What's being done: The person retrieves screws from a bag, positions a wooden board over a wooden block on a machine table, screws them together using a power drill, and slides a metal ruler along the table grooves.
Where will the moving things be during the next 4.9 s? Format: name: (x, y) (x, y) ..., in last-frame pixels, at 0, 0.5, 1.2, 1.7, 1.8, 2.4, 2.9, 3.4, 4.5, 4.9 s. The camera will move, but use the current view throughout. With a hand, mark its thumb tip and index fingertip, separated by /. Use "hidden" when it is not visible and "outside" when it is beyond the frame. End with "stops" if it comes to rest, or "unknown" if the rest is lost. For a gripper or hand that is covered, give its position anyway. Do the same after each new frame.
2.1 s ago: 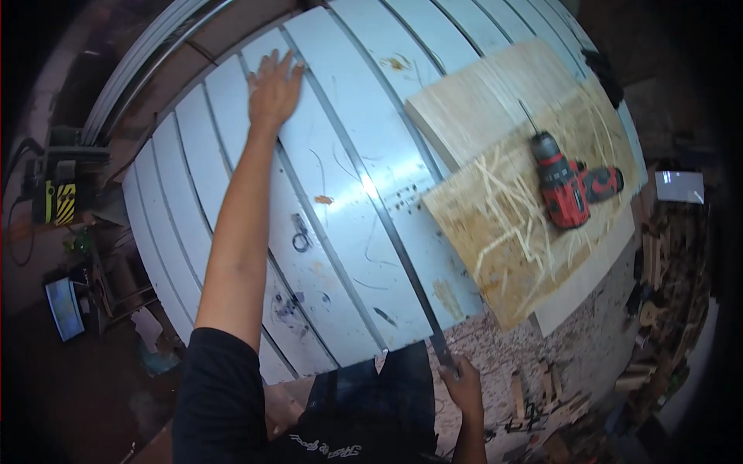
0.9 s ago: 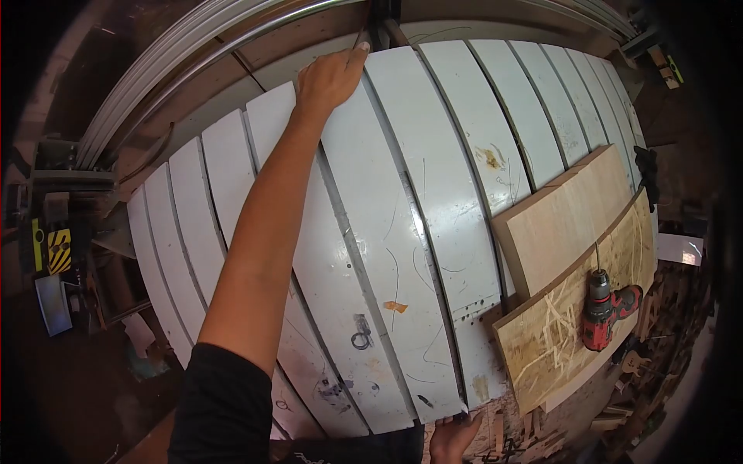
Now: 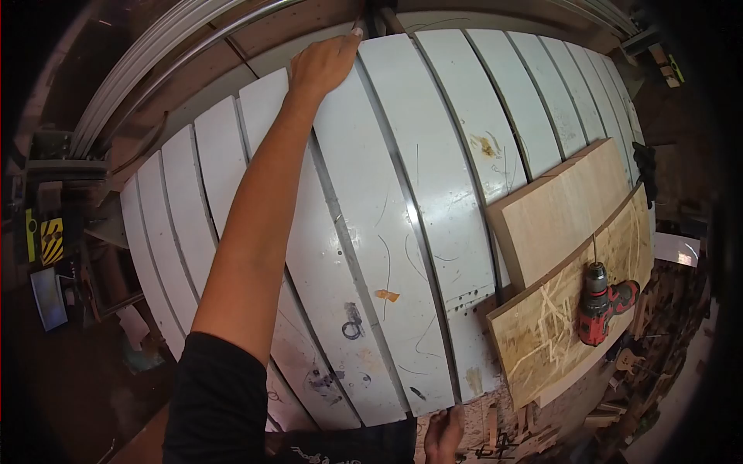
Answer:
long metal ruler: (413, 217) (415, 214) (413, 232) stops
red cordless drill: (599, 305) (599, 305) (599, 305) (599, 305) (599, 305) (599, 305) (599, 305) (599, 305) (469, 427) (465, 423)
left hand: (356, 34)/(348, 51) (355, 34)/(344, 50) (337, 45)/(334, 45) (337, 48)/(330, 46) (345, 44)/(345, 41) (342, 42)/(347, 42) (342, 44)/(339, 47) (345, 38)/(341, 39) stops
right hand: (456, 408)/(455, 402) (472, 412)/(454, 403) (431, 412)/(455, 396) (423, 389)/(444, 381) (419, 384)/(442, 377) (424, 382)/(436, 380) (429, 390)/(439, 393) (611, 353)/(626, 317) (458, 441)/(471, 424) (454, 438)/(465, 421)

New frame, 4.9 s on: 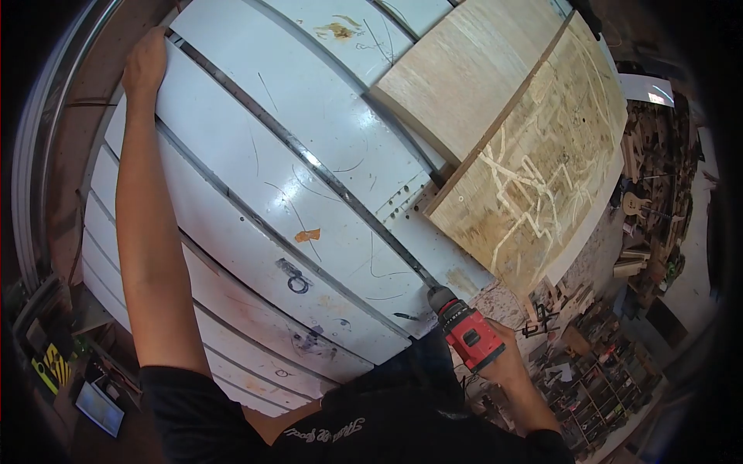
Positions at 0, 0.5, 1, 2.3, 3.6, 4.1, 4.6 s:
red cordless drill: (469, 333) (459, 315) (455, 314) (570, 352) (656, 249) (659, 212) (657, 181)
left hand: (157, 30)/(158, 28) (154, 35)/(161, 32) (164, 29)/(168, 31) (565, 327)/(558, 311) (640, 214)/(628, 202) (613, 183)/(603, 175) (603, 171)/(599, 162)
right hand: (461, 354)/(466, 333) (446, 336)/(447, 321) (440, 332)/(444, 316) (554, 373)/(560, 360) (649, 270)/(649, 267) (659, 238)/(659, 220) (664, 210)/(661, 194)

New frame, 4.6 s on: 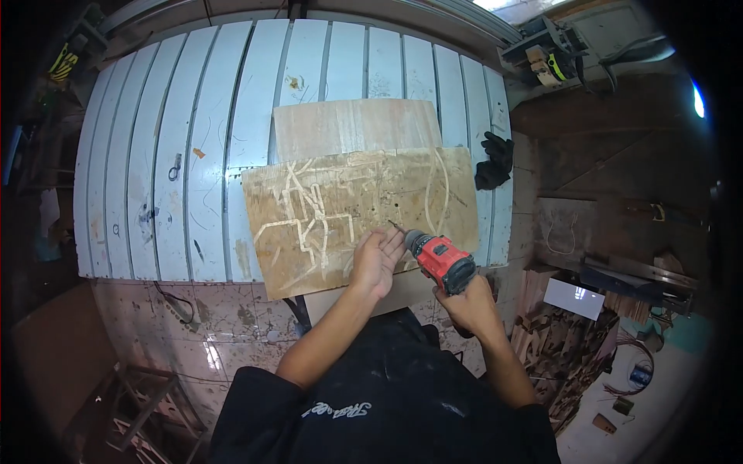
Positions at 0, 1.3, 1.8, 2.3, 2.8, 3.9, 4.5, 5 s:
red cordless drill: (445, 264) (434, 230) (424, 231) (422, 229) (421, 225) (425, 266) (323, 328) (230, 255)
left hand: (384, 233)/(384, 228) (450, 207)/(446, 205) (434, 209)/(438, 205) (433, 209)/(436, 202) (427, 207)/(432, 195) (389, 268)/(382, 245) (202, 295)/(208, 294) (237, 300)/(247, 297)
right hand: (439, 287)/(446, 279) (446, 257)/(454, 245) (440, 255)/(440, 246) (436, 250)/(433, 236) (437, 253)/(433, 235) (442, 280)/(446, 264) (316, 359)/(312, 351) (217, 267)/(218, 275)

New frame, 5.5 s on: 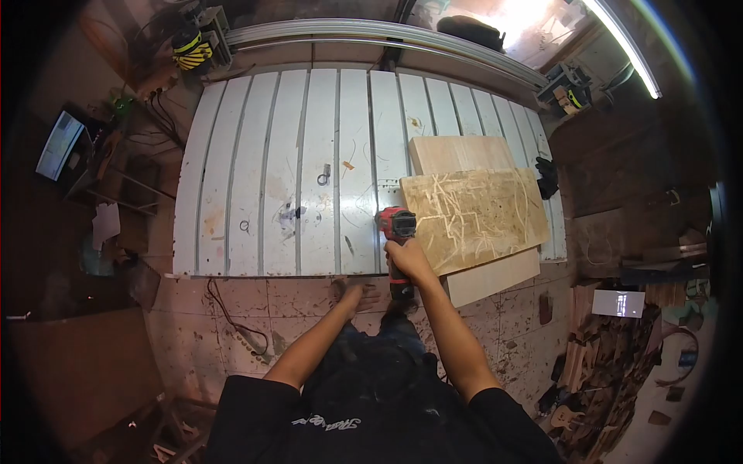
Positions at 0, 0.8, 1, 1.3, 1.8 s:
long metal ruler: (376, 180) (377, 225) (377, 250) (379, 287) (401, 366)
red cordless drill: (398, 237) (491, 292) (507, 237) (484, 212) (491, 231)
left hand: (367, 289)/(375, 288) (381, 314)/(383, 314) (385, 333)/(386, 338) (382, 374)/(376, 380) (391, 417)/(387, 422)
right hand: (390, 244)/(390, 250) (479, 315)/(477, 299) (492, 250)/(498, 250) (481, 229)/(493, 214) (417, 332)/(413, 327)

